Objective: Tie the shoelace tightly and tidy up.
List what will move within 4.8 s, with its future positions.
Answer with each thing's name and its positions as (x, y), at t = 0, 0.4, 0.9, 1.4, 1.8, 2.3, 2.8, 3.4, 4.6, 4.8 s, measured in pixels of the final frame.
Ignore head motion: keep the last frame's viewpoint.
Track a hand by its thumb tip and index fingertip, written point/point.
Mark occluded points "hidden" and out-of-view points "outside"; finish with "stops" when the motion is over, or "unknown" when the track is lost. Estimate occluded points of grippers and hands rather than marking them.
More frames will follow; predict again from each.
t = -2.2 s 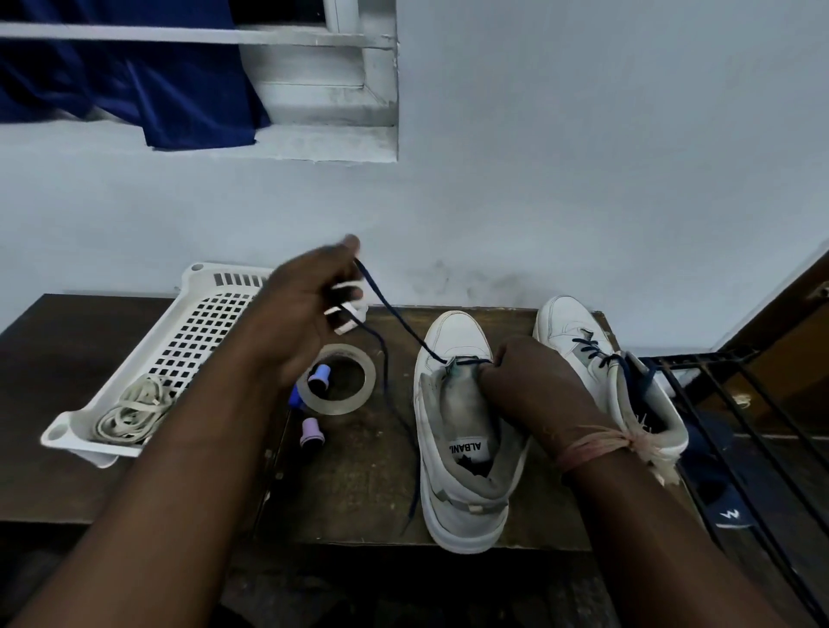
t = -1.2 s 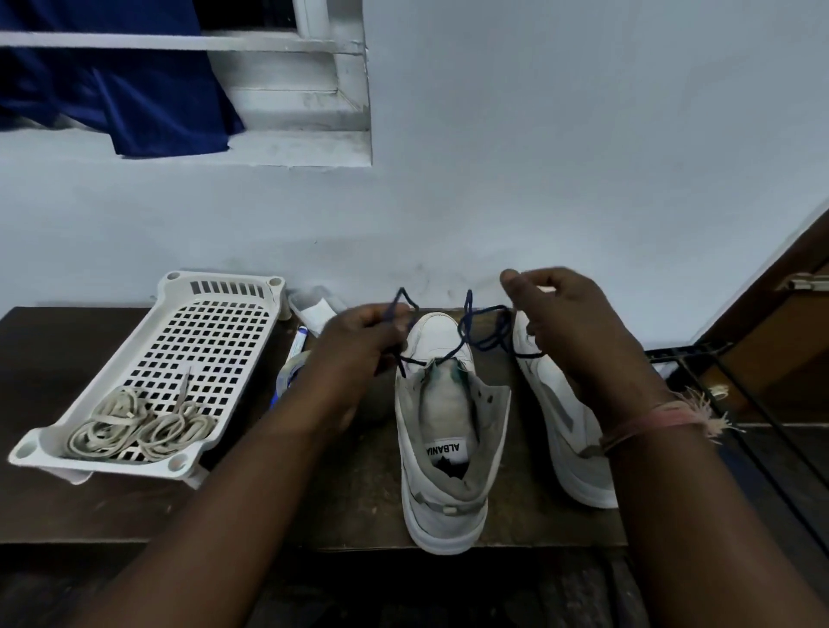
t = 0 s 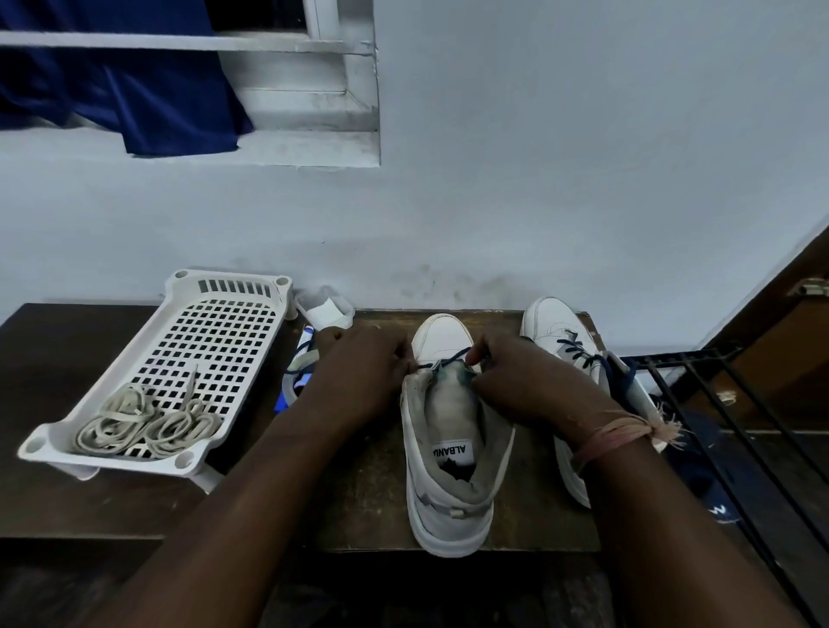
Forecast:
navy blue shoelace: (443, 361) (444, 359) (446, 355) (455, 349) (418, 339) (454, 351) (457, 347) (459, 347) (456, 350) (453, 350)
left hand: (409, 355)/(406, 362) (401, 342)/(392, 363) (367, 332)/(377, 339) (457, 318)/(463, 296) (318, 258)/(340, 252) (457, 332)/(459, 340) (437, 359)/(444, 365) (454, 358)/(461, 360) (451, 373)/(417, 339) (447, 377)/(424, 342)
right hand: (471, 373)/(467, 364) (472, 370)/(468, 361) (518, 294)/(486, 278) (461, 290)/(454, 280) (446, 333)/(469, 349) (453, 355)/(463, 353) (475, 368)/(471, 378) (478, 369)/(469, 373) (551, 260)/(553, 254) (477, 375)/(473, 375)

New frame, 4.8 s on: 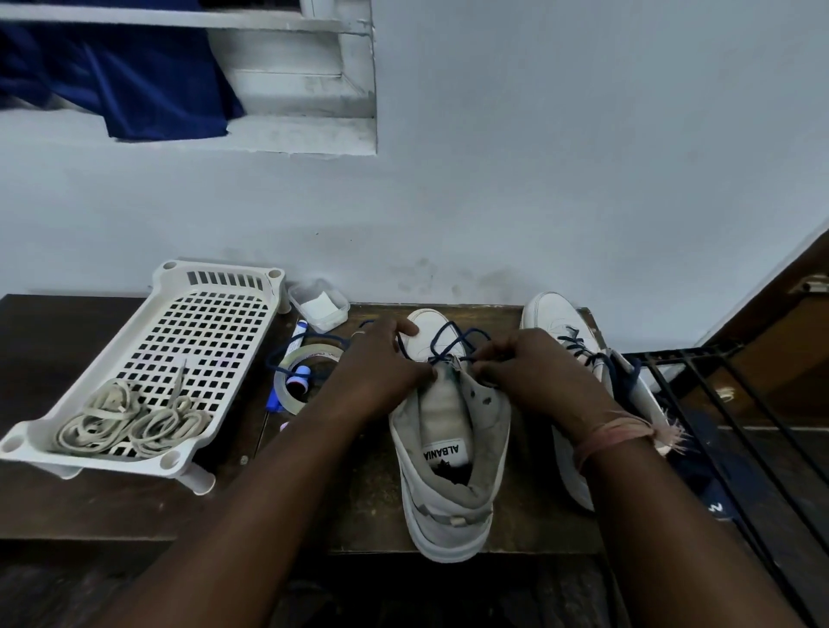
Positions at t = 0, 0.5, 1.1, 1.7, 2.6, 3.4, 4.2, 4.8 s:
navy blue shoelace: (451, 347) (451, 353) (457, 354) (445, 358) (407, 348) (440, 361) (441, 362) (410, 150)
left hand: (445, 375)/(421, 338) (426, 370)/(415, 360) (426, 367)/(413, 366) (396, 358)/(383, 367) (305, 229)/(315, 208) (421, 360)/(381, 378) (343, 253)/(361, 236) outside
right hand: (475, 372)/(472, 373) (591, 237)/(584, 257) (569, 262)/(577, 307) (499, 343)/(510, 361) (563, 259)/(562, 212) (450, 348)/(489, 369) (514, 279)/(506, 268) outside

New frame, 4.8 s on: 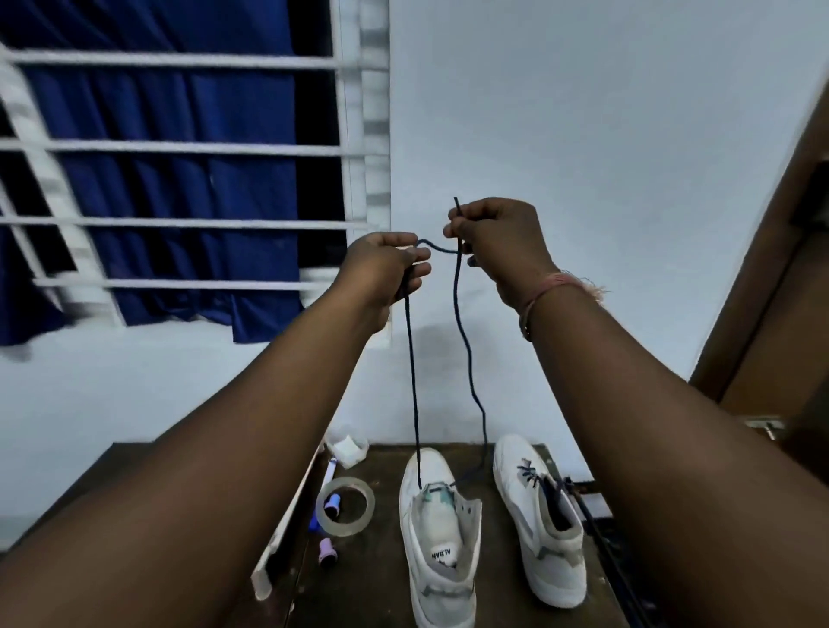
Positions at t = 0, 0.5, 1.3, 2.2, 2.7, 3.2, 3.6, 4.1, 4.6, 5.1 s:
white sneaker: (438, 541) (438, 541) (438, 541) (444, 539) (444, 533) (460, 507) stops
navy blue shoelace: (414, 375) (422, 335) (467, 338) (442, 492) (441, 487) (446, 424) (470, 338) (458, 321) stops
left hand: (411, 255)/(413, 245) (407, 162)/(420, 153) (449, 145)/(456, 158) (424, 459)/(421, 467) (416, 482)/(409, 482) (415, 348)/(427, 350) (426, 156)/(434, 162) (444, 113)/(448, 118) (452, 114)/(452, 117) (449, 121)/(450, 121)
right hand: (455, 231)/(450, 225) (474, 141)/(466, 132) (492, 138)/(486, 135) (449, 466)/(453, 464) unknown

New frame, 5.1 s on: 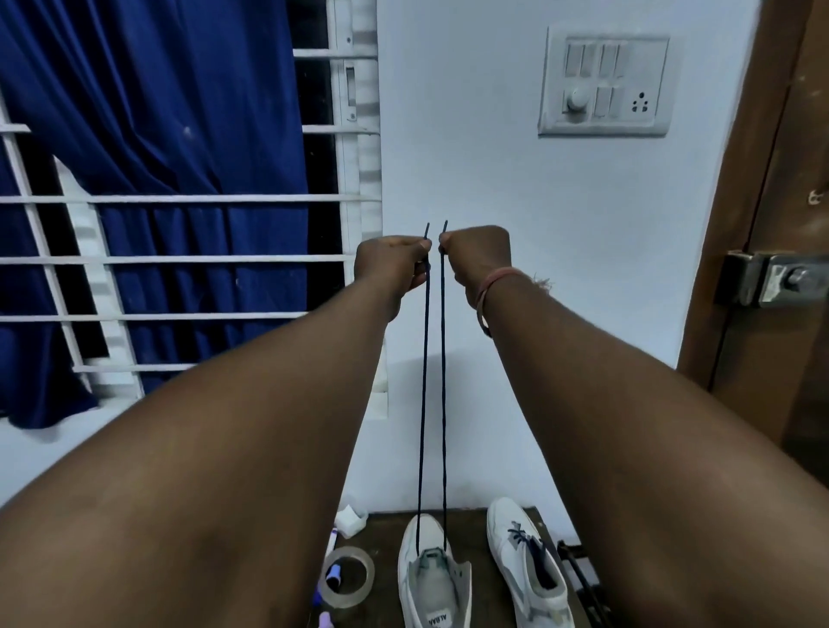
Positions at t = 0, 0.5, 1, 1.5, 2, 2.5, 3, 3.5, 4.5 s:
white sneaker: (433, 587) (433, 587) (432, 600) (430, 609) stops
navy blue shoelace: (443, 401) (434, 550) (458, 526) (446, 547) (422, 562) (419, 566) (419, 565) (420, 559) (414, 558)
left hand: (426, 250)/(427, 250) (403, 425)/(410, 431) (423, 564)/(420, 568) (409, 587)/(417, 579) (415, 574)/(400, 566) (409, 570)/(418, 577) (409, 571)/(418, 573) (369, 524)/(374, 529) (383, 490)/(383, 520)
right hand: (445, 245)/(455, 247) (444, 426)/(441, 425) (447, 555)/(452, 549) (457, 559)/(455, 548) (434, 561)/(433, 567) (430, 563)/(432, 568) (422, 561)/(422, 564) (455, 568)/(460, 558) (453, 570)/(458, 557)

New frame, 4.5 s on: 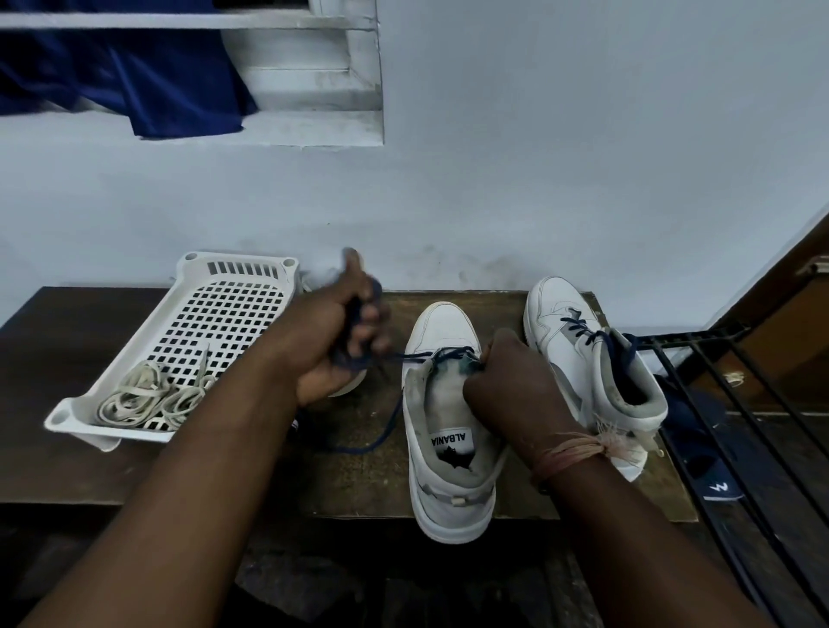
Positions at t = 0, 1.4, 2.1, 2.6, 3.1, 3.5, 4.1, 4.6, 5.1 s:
navy blue shoelace: (421, 355) (436, 355) (424, 297) (426, 337) (453, 316) (441, 314) (448, 352) (469, 354) (471, 354)
left hand: (370, 253)/(370, 299) (401, 359)/(404, 347) (417, 263)/(440, 242) (380, 270)/(367, 254) (427, 296)/(434, 286) (368, 287)/(380, 298) (441, 304)/(449, 313) (459, 357)/(467, 359) (456, 352)/(459, 359)
right hand: (480, 369)/(488, 353) (484, 366)/(493, 354) (407, 319)/(412, 338) (447, 307)/(447, 311) (489, 306)/(474, 302) (488, 323)/(487, 338) (454, 346)/(480, 354) (480, 360)/(487, 372) (478, 364)/(485, 374)

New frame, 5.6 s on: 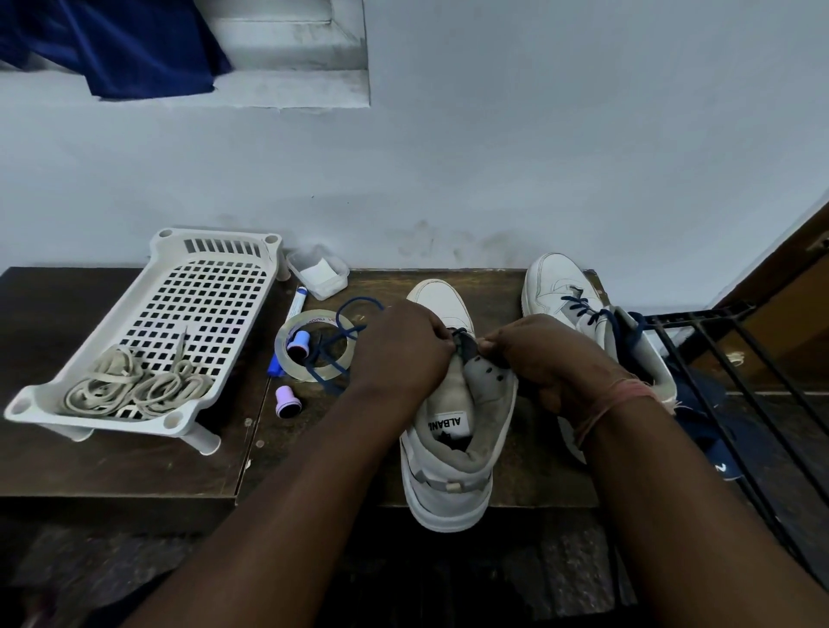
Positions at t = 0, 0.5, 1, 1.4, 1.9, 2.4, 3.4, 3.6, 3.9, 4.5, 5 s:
white sneaker: (451, 407) (449, 407) (448, 407) (446, 407) (443, 408) (448, 406) (445, 405) (446, 406) (451, 402) (446, 387) (446, 387)
navy blue shoelace: (464, 339) (465, 337) (454, 335) (446, 333) (444, 334) (441, 335) (440, 334) (435, 334) (442, 330) (444, 327) (436, 325)
left hand: (446, 339)/(451, 340) (464, 341)/(459, 339) (431, 345)/(415, 338) (431, 342)/(405, 360) (423, 347)/(403, 363) (427, 340)/(414, 352) (429, 322)/(428, 351) (418, 321)/(421, 347) (416, 329)/(420, 348) (390, 331)/(388, 343) (407, 293)/(401, 329)
right hand: (481, 349)/(475, 353) (489, 350)/(476, 356) (503, 315)/(502, 323) (495, 309)/(479, 296) (480, 313)/(490, 347) (471, 322)/(497, 355) (459, 333)/(467, 361) (454, 323)/(478, 370) (470, 321)/(470, 343) (508, 327)/(510, 319) (469, 296)/(479, 348)

